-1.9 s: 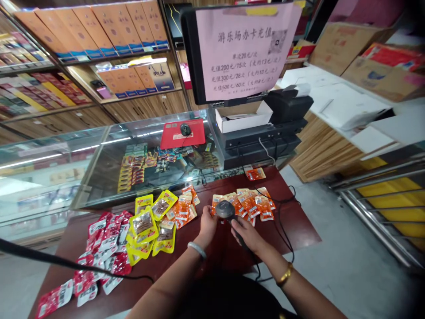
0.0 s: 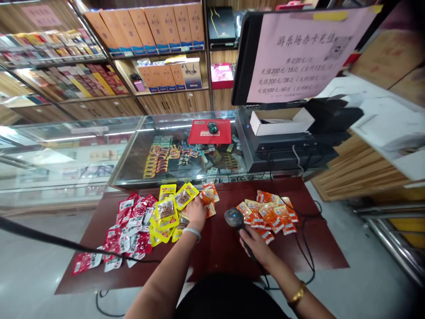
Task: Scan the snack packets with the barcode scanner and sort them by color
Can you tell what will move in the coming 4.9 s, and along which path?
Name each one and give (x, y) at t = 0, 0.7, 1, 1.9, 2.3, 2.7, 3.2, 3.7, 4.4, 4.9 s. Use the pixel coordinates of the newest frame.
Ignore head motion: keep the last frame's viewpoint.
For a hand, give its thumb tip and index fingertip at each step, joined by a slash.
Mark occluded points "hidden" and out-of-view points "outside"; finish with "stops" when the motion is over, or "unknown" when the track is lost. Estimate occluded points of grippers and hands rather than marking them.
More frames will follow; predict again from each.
black barcode scanner: (236, 222) (260, 219) (259, 217) (234, 223) (249, 222) (254, 221) (249, 221) (240, 223) (247, 222) (260, 223)
orange snack packet: (207, 209) (228, 209) (240, 209) (240, 209) hidden hidden hidden hidden hidden hidden
orange snack packet: hidden (207, 206) (207, 206) (222, 212) (240, 207) (241, 206) (238, 207) (238, 207) hidden hidden
orange snack packet: hidden hidden hidden hidden (214, 202) (214, 202) (214, 202) (214, 202) (242, 206) hidden
right hand: (239, 230)/(241, 236) (264, 227)/(262, 234) (263, 226)/(262, 234) (237, 230)/(236, 235) (252, 231)/(251, 237) (258, 229)/(258, 237) (253, 230)/(255, 238) (244, 231)/(244, 235) (252, 230)/(250, 236) (264, 232)/(264, 241)

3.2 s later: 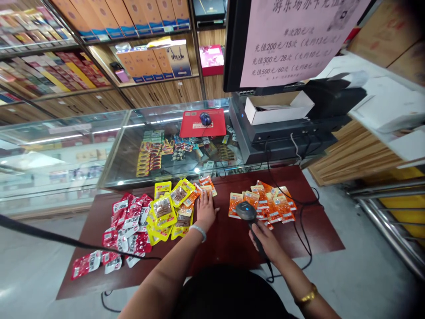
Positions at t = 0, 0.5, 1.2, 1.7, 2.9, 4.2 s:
black barcode scanner: (248, 214) (239, 217) (245, 216) (258, 216) (242, 224) (247, 221)
orange snack packet: (209, 202) (209, 202) (239, 202) hidden (236, 202) (236, 202)
orange snack packet: (208, 184) (208, 184) (208, 184) (208, 184) (213, 199) hidden
left hand: (216, 208)/(210, 193) (209, 214)/(203, 208) (230, 215)/(227, 209) unknown
right hand: (252, 224)/(254, 231) (243, 225)/(242, 228) (251, 224)/(249, 229) (263, 225)/(262, 233) (246, 233)/(245, 236) (252, 231)/(254, 239)

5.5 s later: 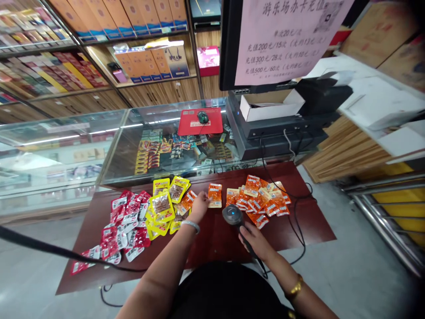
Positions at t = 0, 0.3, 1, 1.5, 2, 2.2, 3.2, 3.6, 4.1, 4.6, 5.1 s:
black barcode scanner: (234, 219) (237, 218) (235, 217) (228, 217) (245, 217) (252, 218) (222, 221) (215, 221) (212, 222) (221, 211) (224, 195)
orange snack packet: (214, 195) (223, 192) hidden hidden hidden hidden hidden hidden hidden hidden hidden
orange snack packet: (188, 201) (188, 201) (191, 197) (201, 204) (229, 191) (237, 188) hidden hidden hidden hidden hidden
yellow snack packet: (179, 221) (179, 221) (179, 221) (179, 221) (179, 221) (179, 221) (179, 221) (179, 221) (194, 227) (203, 206) (211, 194)
left hand: (210, 199)/(207, 198) (217, 197)/(215, 197) (193, 204)/(190, 199) (197, 208)/(196, 202) (229, 195)/(227, 193) (237, 194)/(234, 192) (181, 228)/(172, 222) (180, 233)/(173, 221) (189, 231)/(182, 221) (203, 212)/(203, 209) (212, 201)/(212, 198)
right hand: (240, 226)/(238, 230) (243, 224)/(241, 230) (239, 225)/(239, 229) (233, 225)/(233, 230) (251, 226)/(249, 231) (258, 226)/(255, 232) (227, 229)/(228, 233) (219, 230)/(221, 234) (216, 231)/(216, 233) (226, 218)/(227, 224) (229, 200)/(230, 208)

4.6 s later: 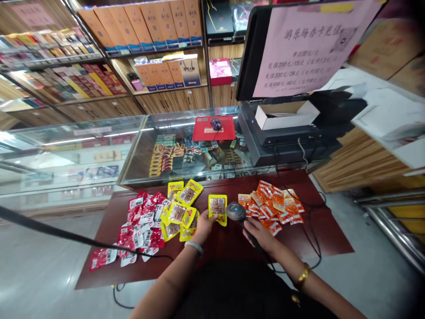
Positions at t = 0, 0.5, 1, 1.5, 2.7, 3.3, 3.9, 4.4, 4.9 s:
black barcode scanner: (238, 214) (240, 199) (239, 195) (238, 197) (245, 210) (243, 213) (234, 215) (241, 211) (249, 212)
yellow snack packet: (218, 209) (226, 198) (226, 193) stops
yellow snack packet: (177, 213) (177, 213) (177, 213) (176, 202) hidden (240, 188) stops
yellow snack packet: hidden hidden hidden hidden (177, 213) (177, 213) (176, 211) (221, 204) (239, 198)
left hand: (217, 215)/(217, 212) (226, 204)/(225, 202) (226, 200)/(226, 197) (194, 194)/(187, 190) unknown
right hand: (243, 221)/(243, 228) (245, 204)/(245, 212) (243, 199)/(245, 208) (242, 202)/(244, 211) (251, 216)/(251, 224) (248, 219)/(248, 225) (239, 221)/(239, 226) (247, 218)/(247, 226) (255, 219)/(255, 227)

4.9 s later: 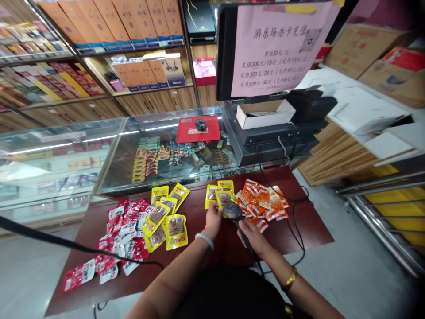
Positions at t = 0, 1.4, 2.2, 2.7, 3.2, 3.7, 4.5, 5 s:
black barcode scanner: (234, 214) (233, 219) (234, 218) (220, 226) (211, 231) (220, 235) (228, 231) (226, 229)
yellow snack packet: (224, 199) (232, 196) (232, 196) hidden hidden hidden hidden hidden
yellow snack packet: (176, 231) (218, 217) (232, 208) stops
yellow snack packet: (155, 237) (155, 237) (155, 237) (161, 233) (189, 235) (197, 224) (216, 211) (214, 211)
left hand: (224, 209)/(220, 206) (219, 218)/(213, 217) (212, 217)/(213, 214) (175, 231)/(157, 228) (189, 236)/(186, 224) (199, 220)/(196, 222) (211, 210)/(209, 208) (216, 215)/(212, 198)
right hand: (240, 220)/(240, 228) (238, 226)/(236, 231) (239, 226)/(240, 233) (225, 234)/(227, 239) (215, 238)/(218, 243) (226, 243)/(225, 245) (234, 238)/(233, 244) (232, 236)/(231, 240)

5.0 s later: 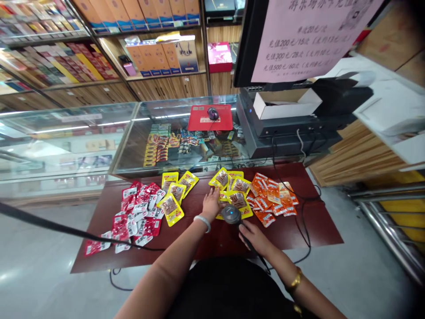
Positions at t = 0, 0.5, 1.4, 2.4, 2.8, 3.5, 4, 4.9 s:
black barcode scanner: (233, 218) (207, 215) (230, 209) (204, 206) (203, 207) (235, 208) (231, 206) (226, 210)
yellow snack packet: (222, 199) (223, 209) hidden hidden hidden hidden hidden hidden
yellow snack packet: (171, 209) (163, 209) (215, 208) (237, 202) (237, 202) hidden hidden hidden
yellow snack packet: (176, 193) (176, 193) (176, 193) (175, 194) (179, 201) (217, 201) (244, 201) (244, 201)
yellow snack packet: (187, 183) (187, 183) (187, 183) (187, 183) (187, 183) (187, 183) (189, 180) (208, 189)
left hand: (222, 204)/(220, 188) (177, 207)/(160, 207) (218, 211)/(215, 208) (179, 200)/(167, 195) (177, 203)/(173, 204) unknown
right hand: (239, 225)/(237, 229) (212, 222)/(214, 226) (234, 216)/(235, 221) (206, 212)/(210, 218) (206, 212)/(210, 218) (240, 214)/(240, 221) (236, 213)/(237, 220) (231, 216)/(229, 221)

